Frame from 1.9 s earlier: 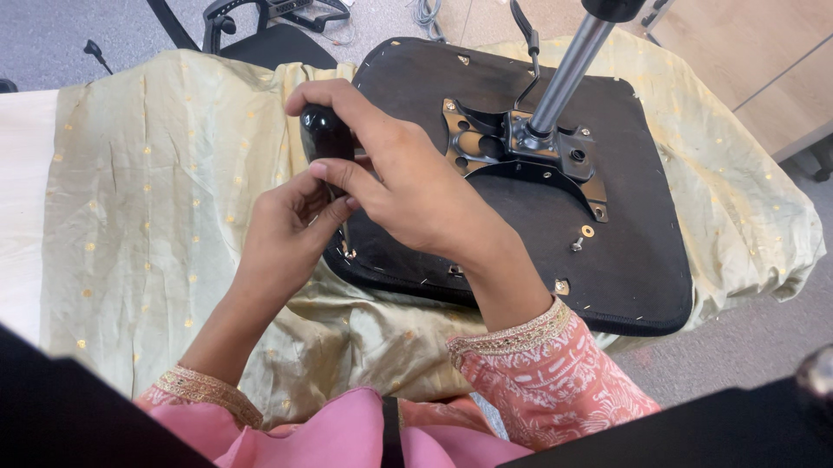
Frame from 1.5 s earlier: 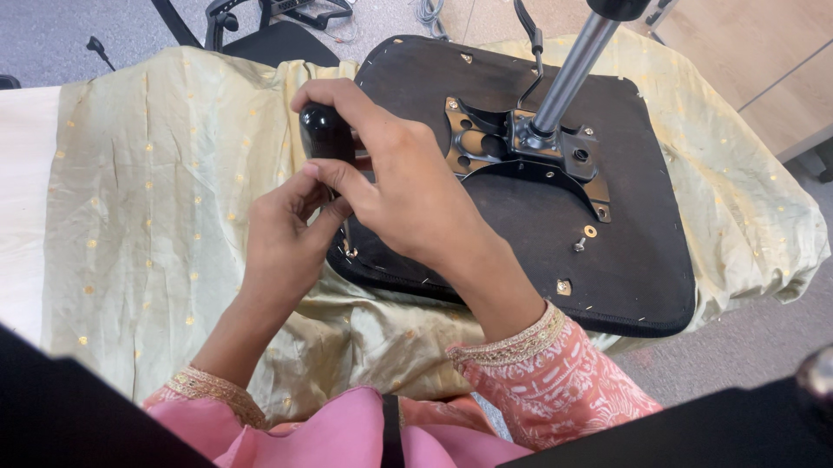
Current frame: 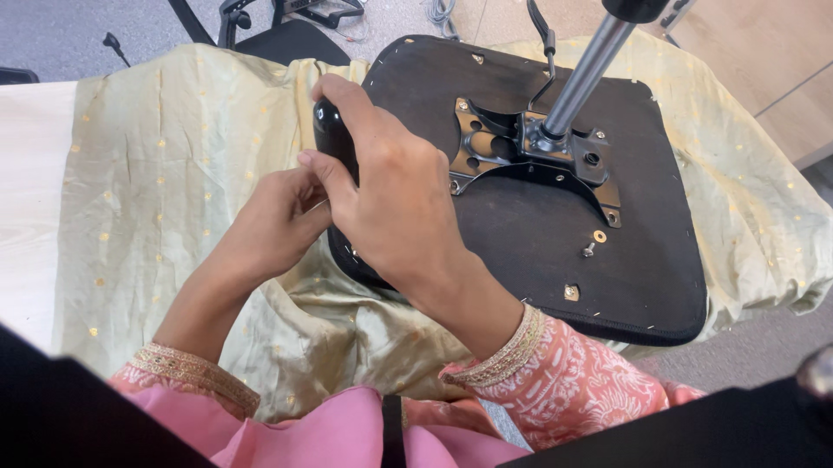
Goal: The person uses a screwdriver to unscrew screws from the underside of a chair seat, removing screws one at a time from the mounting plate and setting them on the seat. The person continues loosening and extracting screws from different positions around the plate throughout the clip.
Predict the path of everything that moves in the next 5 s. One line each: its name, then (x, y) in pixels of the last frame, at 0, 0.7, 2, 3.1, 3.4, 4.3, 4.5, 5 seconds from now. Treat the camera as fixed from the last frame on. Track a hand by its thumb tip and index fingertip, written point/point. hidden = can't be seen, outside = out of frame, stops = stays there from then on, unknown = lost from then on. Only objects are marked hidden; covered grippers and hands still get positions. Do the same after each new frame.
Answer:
left hand: (335, 207)/(335, 204) (357, 206)/(355, 194) (352, 190)/(354, 177) (331, 184)/(334, 185) (344, 190)/(346, 178) (317, 192)/(315, 193) (324, 190)/(323, 190) (344, 193)/(344, 177)
right hand: (312, 155)/(324, 93) (335, 170)/(295, 99) (335, 155)/(308, 77) (306, 135)/(336, 62) (324, 150)/(305, 75) (308, 147)/(334, 95) (305, 150)/(333, 88) (312, 168)/(292, 102)

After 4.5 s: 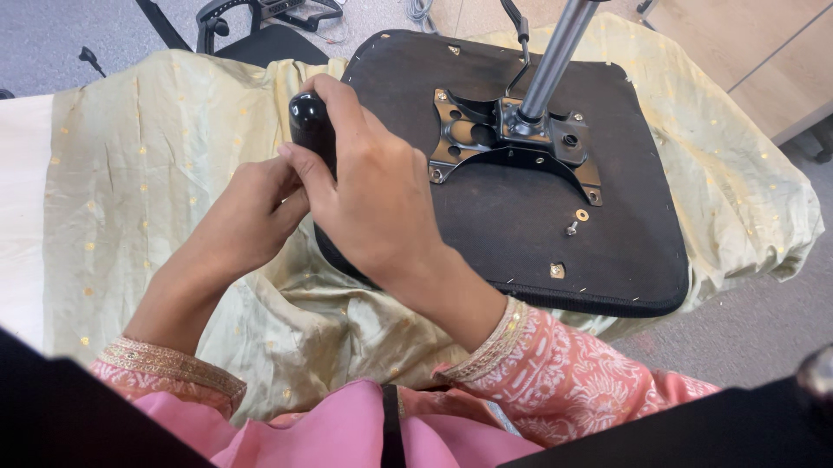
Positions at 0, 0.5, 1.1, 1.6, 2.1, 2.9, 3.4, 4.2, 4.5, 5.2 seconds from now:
black-handled screwdriver: (316, 137) (315, 140) (315, 136) (310, 135) (316, 138) (319, 130) (320, 132) (337, 143) (335, 140) (330, 138)
left hand: (315, 187)/(314, 188) (334, 189)/(334, 173) (319, 183)/(316, 172) (326, 179)/(328, 155) (342, 180)/(328, 157) (331, 177)/(335, 165) (346, 173)/(335, 153) (325, 192)/(319, 183) (348, 190)/(347, 186) (350, 184)/(338, 172)
right hand: (291, 146)/(316, 82) (299, 164)/(275, 98) (286, 148)/(304, 89) (296, 161)/(282, 71) (323, 163)/(305, 101) (304, 149)/(294, 74) (310, 150)/(294, 79) (306, 151)/(334, 97) (316, 154)/(301, 73) (306, 155)/(301, 99)

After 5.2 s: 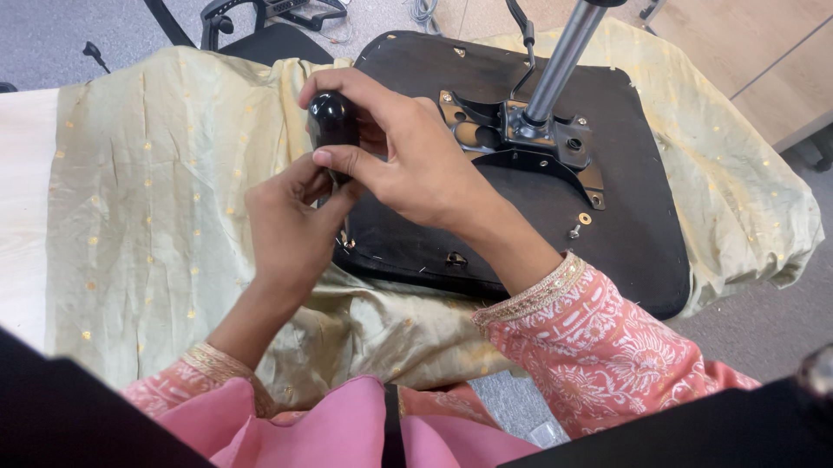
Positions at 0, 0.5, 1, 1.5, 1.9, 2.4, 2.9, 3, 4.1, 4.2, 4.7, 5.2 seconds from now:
black-handled screwdriver: (336, 138) (330, 133) (334, 141) (320, 142) (323, 143) (337, 137) (318, 141) (319, 140) (325, 143) (327, 143) (313, 136) (320, 131)
left hand: (354, 184)/(342, 172) (328, 186)/(324, 184) (360, 185)/(360, 168) (339, 192)/(335, 171) (329, 200)/(328, 194) (360, 190)/(358, 177) (344, 184)/(337, 166) (343, 184)/(338, 169) (361, 203)/(339, 178) (365, 194)/(338, 166) (318, 195)/(323, 189) (336, 184)/(336, 171)
right hand: (313, 154)/(309, 99) (298, 134)/(317, 72) (322, 162)/(298, 100) (300, 165)/(295, 93) (297, 152)/(317, 83) (330, 157)/(313, 92) (306, 161)/(292, 91) (307, 160)/(295, 92) (313, 168)/(297, 114) (309, 164)/(299, 104) (285, 145)/(311, 90) (301, 148)/(296, 85)

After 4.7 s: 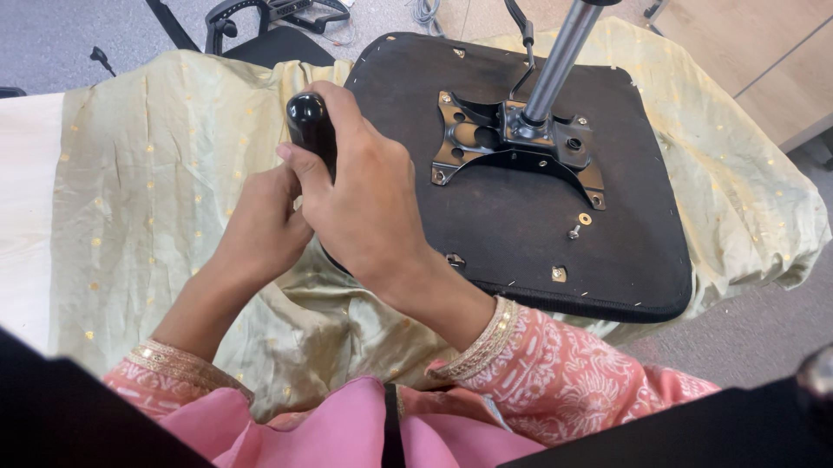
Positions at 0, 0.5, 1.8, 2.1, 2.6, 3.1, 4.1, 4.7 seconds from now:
black-handled screwdriver: (314, 137) (321, 131) (330, 128) (324, 118) (383, 119) (467, 141) (643, 187) (577, 192)
left hand: (319, 195)/(324, 189) (337, 184)/(337, 171) (326, 180)/(326, 168) (321, 172)/(317, 178) (342, 236)/(340, 212) (349, 269)/(339, 229) (414, 275)/(407, 239) (455, 285)/(447, 246)
right hand: (285, 145)/(311, 90) (301, 148)/(296, 85) (301, 134)/(322, 84) (303, 130)/(338, 83) (360, 112)/(387, 72) (455, 117)/(485, 85) (664, 151)/(704, 137) (574, 171)/(610, 143)

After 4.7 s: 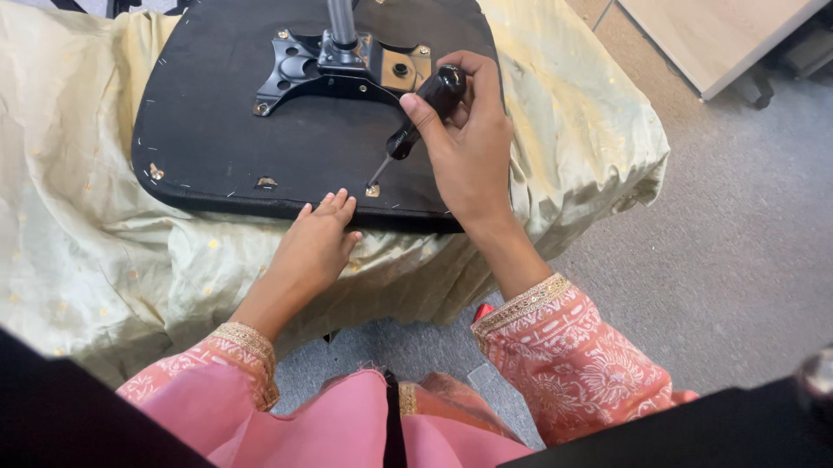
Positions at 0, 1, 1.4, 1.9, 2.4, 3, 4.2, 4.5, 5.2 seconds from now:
black-handled screwdriver: (416, 120) (406, 121) (396, 122) (400, 132) (408, 125) (393, 118) (386, 119) (388, 127) (396, 131)
left hand: (356, 236)/(349, 199) (370, 192)/(377, 155) (402, 159)/(408, 147) (409, 166)/(409, 151) (412, 158)/(408, 148) (399, 147)/(407, 114) (401, 155)/(389, 139) (392, 156)/(396, 131) (402, 154)/(389, 123)
right hand: (408, 97)/(440, 67) (407, 140)/(395, 93) (396, 140)/(371, 91) (364, 111)/(401, 70) (425, 139)/(390, 139) (403, 101)/(396, 67) (366, 88)/(418, 71) (395, 109)/(377, 74) (395, 101)/(413, 67)

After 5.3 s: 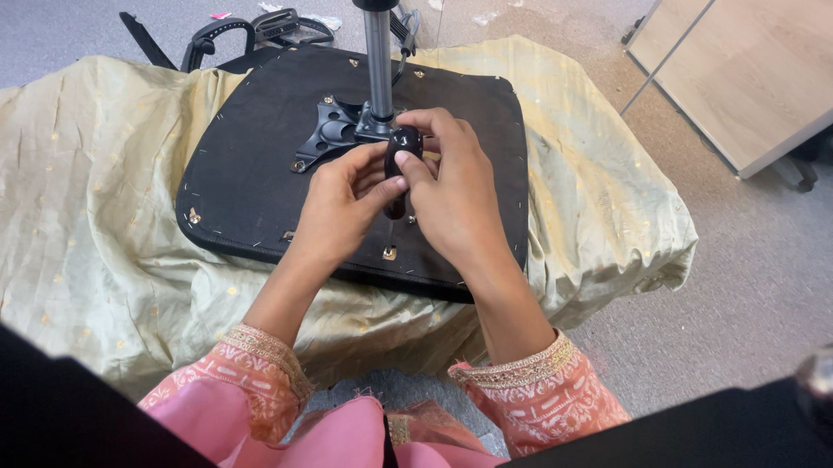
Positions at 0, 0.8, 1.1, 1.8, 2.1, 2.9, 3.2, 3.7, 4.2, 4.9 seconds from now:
left hand: (406, 182)/(405, 148) (404, 188)/(408, 153) (404, 184)/(401, 156) (404, 181)/(402, 155) (406, 188)/(394, 166) (403, 192)/(389, 169) (401, 187)/(402, 161) (405, 190)/(388, 173) stops
right hand: (405, 157)/(405, 122) (402, 172)/(396, 116) (382, 158)/(424, 126) (398, 157)/(422, 110) (375, 159)/(415, 129) (386, 159)/(424, 144) (400, 163)/(406, 117) (382, 165)/(418, 146) (383, 159)/(423, 140) (377, 162)/(412, 139)

